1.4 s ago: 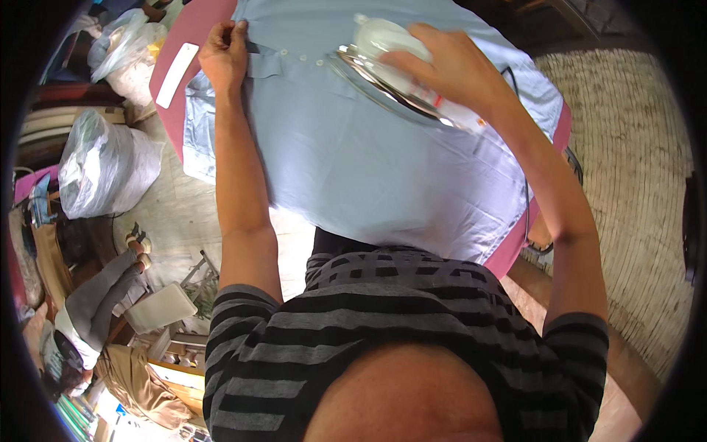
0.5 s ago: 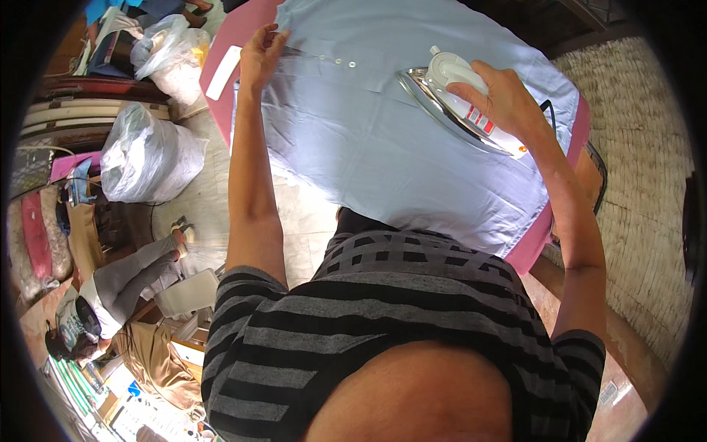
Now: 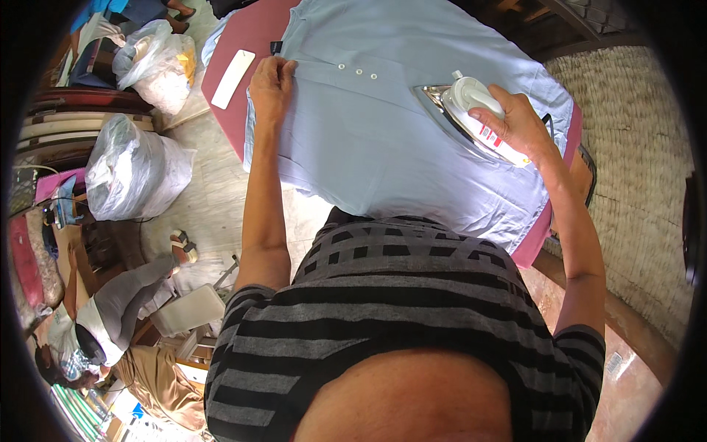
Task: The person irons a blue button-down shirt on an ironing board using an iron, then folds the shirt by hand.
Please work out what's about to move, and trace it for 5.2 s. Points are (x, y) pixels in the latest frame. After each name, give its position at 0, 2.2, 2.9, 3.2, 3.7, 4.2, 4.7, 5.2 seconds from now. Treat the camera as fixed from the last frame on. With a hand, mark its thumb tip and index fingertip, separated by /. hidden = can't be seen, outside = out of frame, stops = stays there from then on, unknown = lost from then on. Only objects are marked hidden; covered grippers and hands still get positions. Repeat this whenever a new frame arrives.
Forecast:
white clothes iron: (473, 122) (499, 176) (537, 209) (540, 183) (537, 198) (541, 144) (557, 135) (554, 138)
left hand: (294, 61)/(284, 66) (430, 114)/(426, 75) (466, 143)/(477, 113) (464, 141)/(478, 113) (462, 136)/(473, 107) (459, 129)/(455, 89) stops
right hand: (468, 109)/(483, 106) (518, 162)/(520, 175) (555, 196)/(552, 206) (556, 174)/(554, 173) (553, 189)/(552, 190) (542, 133)/(545, 131) (559, 134)/(563, 126) (563, 143)/(570, 137)

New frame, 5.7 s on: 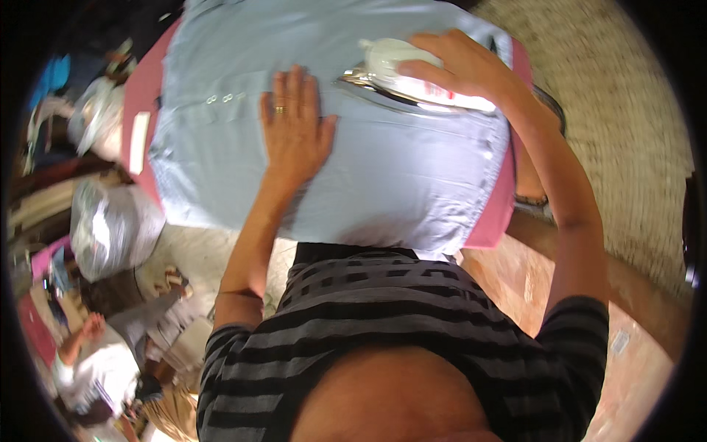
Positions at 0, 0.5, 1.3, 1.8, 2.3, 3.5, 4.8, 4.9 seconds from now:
white clothes iron: (411, 80) (342, 94) (257, 86) (191, 74) (215, 64) (117, 167) (117, 168) (124, 165)
light blue buttoned shirt: (337, 127) (323, 119) (323, 119) (320, 116) (311, 117) (310, 120) (281, 108) (280, 106)
left hand: (333, 114)/(311, 77) (199, 91)/(186, 86) (191, 76)/(185, 83) (177, 49)/(163, 55) (167, 69)/(154, 72) (190, 119)/(184, 122) (193, 106)/(189, 100) (195, 105)/(191, 100)
right hand: (403, 70)/(423, 63) (376, 68)/(399, 69) (328, 63)/(352, 52) (243, 56)/(277, 41) (260, 38)/(288, 32) (219, 137)/(252, 125) (230, 142)/(261, 143) (238, 142)/(268, 142)

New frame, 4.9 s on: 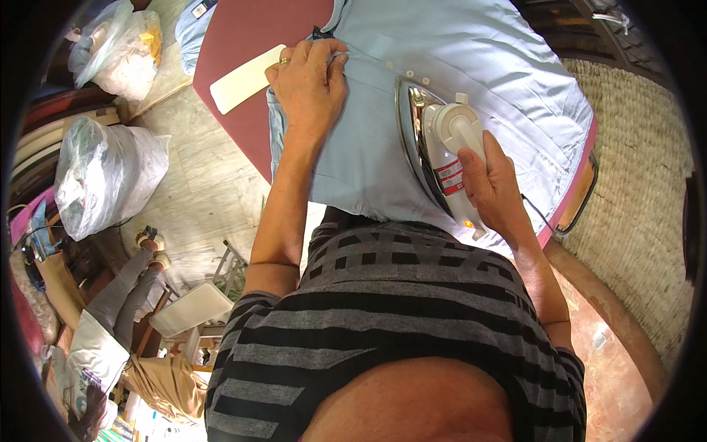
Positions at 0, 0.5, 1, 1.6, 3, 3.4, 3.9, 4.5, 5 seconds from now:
white clothes iron: (445, 157) (443, 157) (452, 163) (579, 234) (594, 214) stops
light blue buttoned shirt: (431, 99) (431, 101) (461, 117) (500, 132) (467, 108) (508, 139) (472, 132) (515, 158) (487, 129)
left hand: (344, 57)/(341, 48) (344, 57)/(344, 51) (332, 59)/(329, 42) (477, 126)/(480, 98) (566, 161)/(568, 163) (570, 195)/(578, 194) (551, 189)/(560, 189) (555, 204)/(565, 203) (523, 238)/(549, 212)
right hand: (459, 149)/(460, 151) (458, 148)/(459, 143) (454, 158)/(458, 150) (596, 220)/(586, 228) (521, 220)/(531, 222) (597, 183)/(575, 162) (600, 127)/(607, 116) (648, 124)/(645, 116) (638, 116)/(636, 108)

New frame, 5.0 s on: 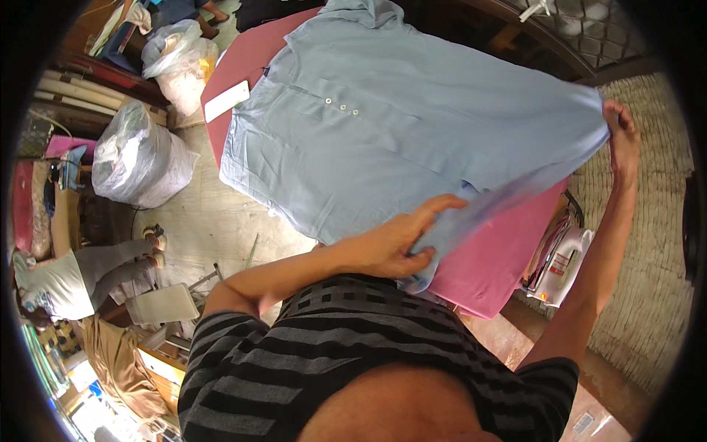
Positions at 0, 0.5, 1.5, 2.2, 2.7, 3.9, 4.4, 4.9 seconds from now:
light blue buttoned shirt: (392, 138) (395, 160) (403, 151) (383, 150) (367, 145) (346, 147) (339, 127) (337, 128)
white paper hang tag: (226, 101) (226, 101) (226, 101) (226, 101) (226, 101) (226, 101) (241, 82) (244, 65)
left hand: (430, 251)/(463, 214) (495, 292)/(522, 268) (390, 30)/(384, 7) (375, 11)/(367, 9) (319, 38)/(322, 22) (251, 124)/(243, 125) (245, 100)/(241, 89) (244, 114)/(240, 111)
right hand: (605, 107)/(602, 101) (576, 146)/(573, 139) (556, 118)/(559, 108) (433, 36)/(442, 39) (352, 16)/(347, 10) (314, 106)/(311, 97) (262, 116)/(262, 109) (257, 113)/(259, 107)

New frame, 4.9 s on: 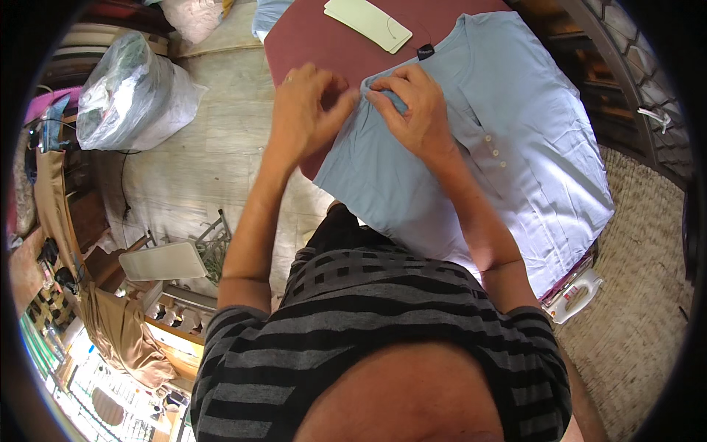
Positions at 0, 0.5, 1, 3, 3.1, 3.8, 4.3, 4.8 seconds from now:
white clothes iron: (574, 295) (574, 295) (574, 295) (574, 295) (574, 295) (574, 295) (570, 284) (595, 258)
light blue buttoned shirt: (470, 155) (470, 158) (473, 169) (488, 179) (486, 178) (494, 176) (496, 173) (488, 160)
left hand: (349, 91)/(341, 83) (332, 170)/(316, 176) (400, 142)/(392, 116) (410, 78)/(433, 69) (410, 78)/(433, 69) (413, 86)/(434, 74) (414, 85)/(437, 72) (478, 23)/(472, 0)
right hand: (371, 98)/(377, 90) (355, 84)/(363, 81) (420, 84)/(417, 68) (556, 260)/(568, 257) (557, 261)/(568, 257) (568, 275)/(581, 274) (580, 287)/(575, 287) (608, 257)/(604, 256)

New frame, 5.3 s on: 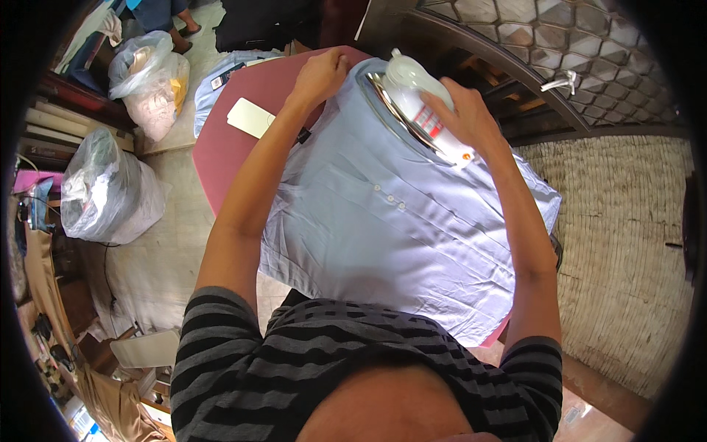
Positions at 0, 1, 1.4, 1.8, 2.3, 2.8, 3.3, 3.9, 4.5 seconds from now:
white clothes iron: (420, 108) (371, 83) (374, 83) (393, 114) (357, 96) (355, 94) (379, 141) (381, 143) (377, 132)
light blue buttoned shirt: (403, 204) (393, 211) (398, 209) (398, 211) (387, 227) (387, 227) (387, 227) (401, 221) (378, 211)
left hand: (348, 65)/(341, 57) (326, 87)/(319, 82) (329, 85)/(323, 79) (324, 84)/(321, 81) (377, 180)/(376, 156) (403, 213)/(403, 188) (422, 239)/(428, 219) (318, 174)/(312, 162) (331, 170)/(322, 167)
right hand: (423, 96)/(436, 95) (367, 56)/(390, 59) (369, 54)/(392, 56) (408, 94)/(420, 95) (361, 74)/(375, 71) (331, 54)/(351, 52) (359, 92)/(378, 90) (366, 103)/(383, 94) (373, 92)/(374, 80)

